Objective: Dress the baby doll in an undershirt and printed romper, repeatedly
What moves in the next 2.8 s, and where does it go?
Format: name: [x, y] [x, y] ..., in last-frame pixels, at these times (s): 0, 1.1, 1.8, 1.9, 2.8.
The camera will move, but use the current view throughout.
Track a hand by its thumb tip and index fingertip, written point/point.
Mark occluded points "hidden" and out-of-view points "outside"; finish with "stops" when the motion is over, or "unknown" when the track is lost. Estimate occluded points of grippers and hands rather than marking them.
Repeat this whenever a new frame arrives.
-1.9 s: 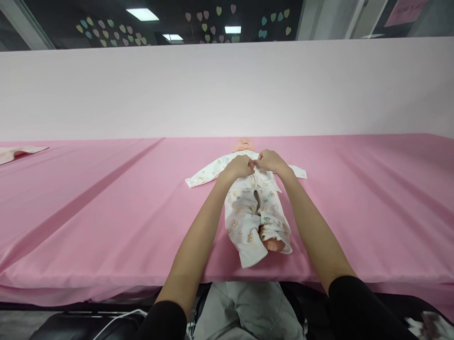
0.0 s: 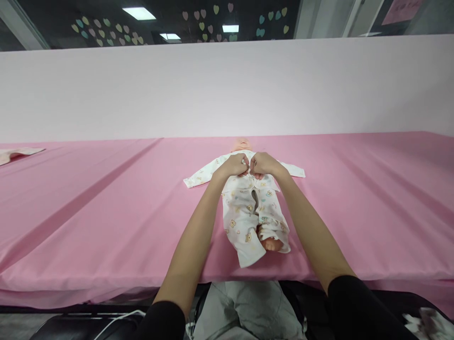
left hand: [246, 171]/[249, 166] [247, 173]/[247, 167] [250, 171]/[242, 175] [249, 171]/[242, 173] [248, 171]/[238, 168]

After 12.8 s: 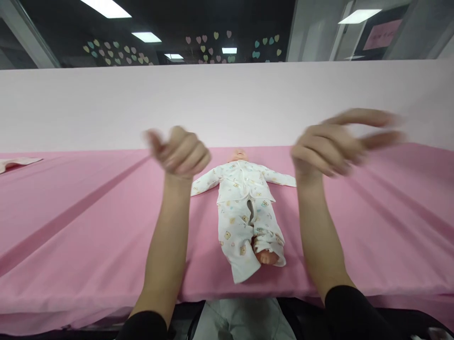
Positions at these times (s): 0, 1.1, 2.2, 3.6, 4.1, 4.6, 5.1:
left hand: [153, 113]/[195, 123] [238, 164]/[239, 164] [239, 163]/[241, 162] [244, 170]/[245, 165] [241, 167]/[246, 165] stops
right hand: [346, 113]/[325, 112] [242, 164]/[241, 162] [246, 166]/[240, 160] [247, 170]/[246, 171] [248, 172]/[246, 169] [250, 174]/[246, 169] [249, 173]/[245, 165]

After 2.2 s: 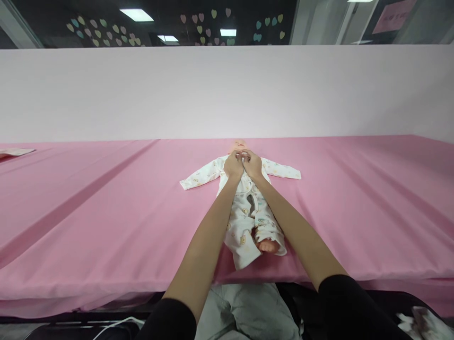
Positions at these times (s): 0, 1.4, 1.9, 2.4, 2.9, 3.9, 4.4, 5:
left hand: [239, 155]/[242, 154] [244, 162]/[246, 157] [242, 159]/[247, 157] [241, 157]/[247, 156] [241, 157]/[246, 158] [244, 174]/[244, 175] [245, 170]/[247, 173] [244, 168]/[239, 172]
right hand: [247, 158]/[241, 151] [248, 162]/[247, 163] [249, 164]/[247, 160] [251, 166]/[247, 161] [249, 165]/[246, 156] [249, 175]/[250, 176] stops

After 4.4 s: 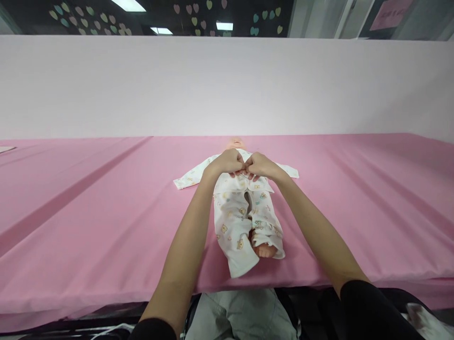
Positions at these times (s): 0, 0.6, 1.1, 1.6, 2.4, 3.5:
white printed baby pants: [247, 222] [247, 222] [247, 222] [247, 222] [249, 226] [248, 239]
left hand: [242, 170]/[244, 173] [241, 167]/[236, 172] [234, 167]/[231, 172] [236, 170]/[235, 151] [244, 202]/[236, 197] [244, 261]/[251, 227]
right hand: [248, 174]/[245, 174] [245, 173]/[245, 173] [259, 161]/[259, 162] [250, 177]/[248, 159] [253, 194]/[252, 194] [268, 259]/[262, 229]

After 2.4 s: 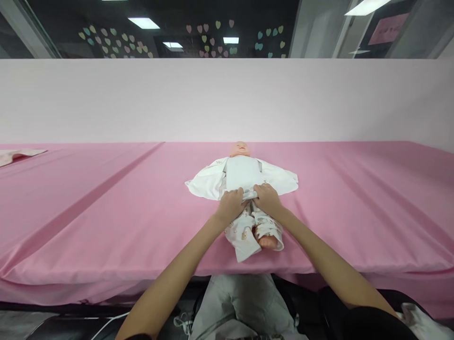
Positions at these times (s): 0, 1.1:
white printed baby pants: [252, 222] [251, 231]
left hand: [248, 201]/[240, 197] [247, 249]/[254, 220]
right hand: [255, 195]/[255, 195] [268, 248]/[263, 222]

